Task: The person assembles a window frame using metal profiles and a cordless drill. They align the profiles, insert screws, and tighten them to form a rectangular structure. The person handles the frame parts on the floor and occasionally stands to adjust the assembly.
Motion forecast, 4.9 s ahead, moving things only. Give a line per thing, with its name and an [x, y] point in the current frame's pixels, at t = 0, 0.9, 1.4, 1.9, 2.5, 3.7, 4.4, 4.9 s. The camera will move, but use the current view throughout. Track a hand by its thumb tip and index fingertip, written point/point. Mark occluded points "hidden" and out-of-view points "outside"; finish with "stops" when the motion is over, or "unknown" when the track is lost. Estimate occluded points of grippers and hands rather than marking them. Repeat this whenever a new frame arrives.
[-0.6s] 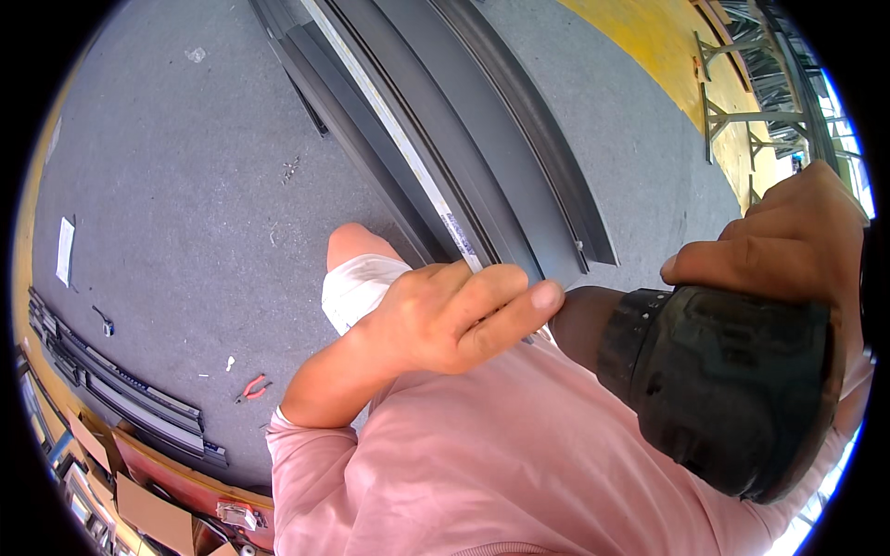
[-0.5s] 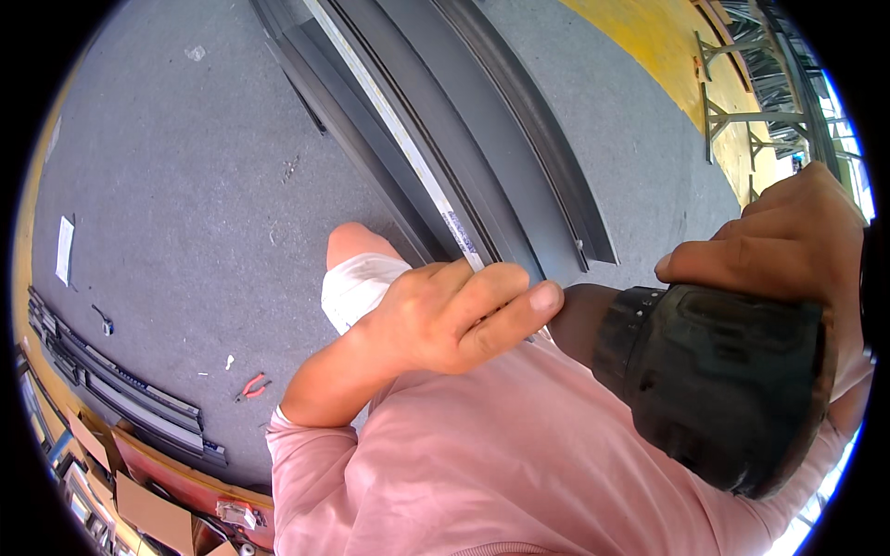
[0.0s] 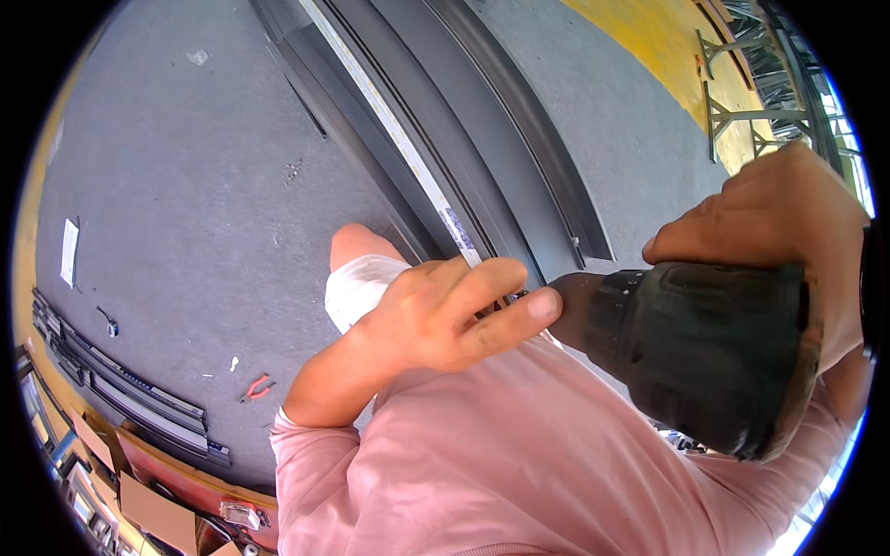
black cordless drill: [695, 347] [676, 308] [680, 309] [676, 330] [685, 306] [669, 249] [706, 322] [757, 322]
dark gray metal window frame: [424, 139] [420, 144] [436, 145] [417, 147] [301, 22] outside outside [408, 122]
small blue screw: [512, 297] [505, 306] [509, 316] [494, 319] hidden [493, 302] stops
small blue screw: hidden hidden hidden hidden hidden [392, 118] [374, 153] [566, 318]
left hand: [504, 293]/[547, 289] [495, 273]/[483, 232] [503, 278]/[494, 225] [490, 286]/[488, 226] [498, 281]/[480, 227] [537, 95]/[546, 119] [561, 222]/[528, 191] [476, 343]/[449, 281]
right hand: [689, 413]/[688, 289] [719, 396]/[678, 243] [730, 379]/[687, 254] [723, 404]/[677, 255] [756, 332]/[715, 259] [664, 334]/[667, 203] [705, 292]/[728, 246] [734, 298]/[749, 274]

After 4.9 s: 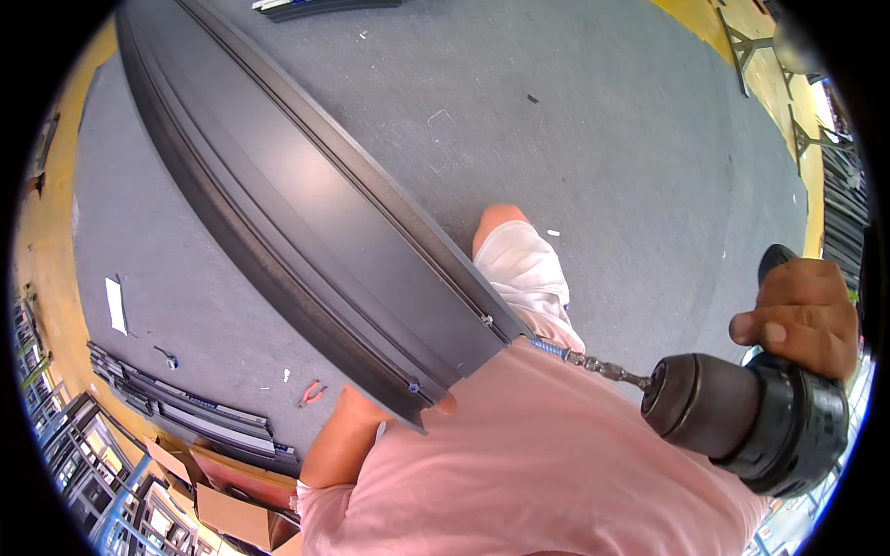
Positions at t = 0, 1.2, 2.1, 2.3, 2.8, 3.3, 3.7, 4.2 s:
black cordless drill: [758, 414] [711, 466] [723, 394] [725, 339] [678, 341] [712, 265] [585, 325] [593, 354]
dark gray metal window frame: [306, 202] [308, 205] [326, 209] [300, 207] [316, 172] [272, 154] [288, 146] [287, 143]
small blue screw: [549, 347] [507, 337] [525, 307] [504, 292] [517, 282] [359, 272] hidden hidden
left hand: [442, 388]/[408, 331] [511, 302]/[512, 268] [439, 344]/[440, 336] [438, 341]/[435, 336] [440, 339]/[436, 320] [359, 337]/[316, 293] [319, 365]/[297, 312] [260, 356]/[245, 291]
right hand: [739, 366]/[763, 341] [704, 404]/[728, 370] [453, 513]/[628, 315] outside/[656, 393] [712, 490]/[684, 305] [662, 265]/[668, 216] [579, 338]/[588, 321] [566, 203]/[563, 184]

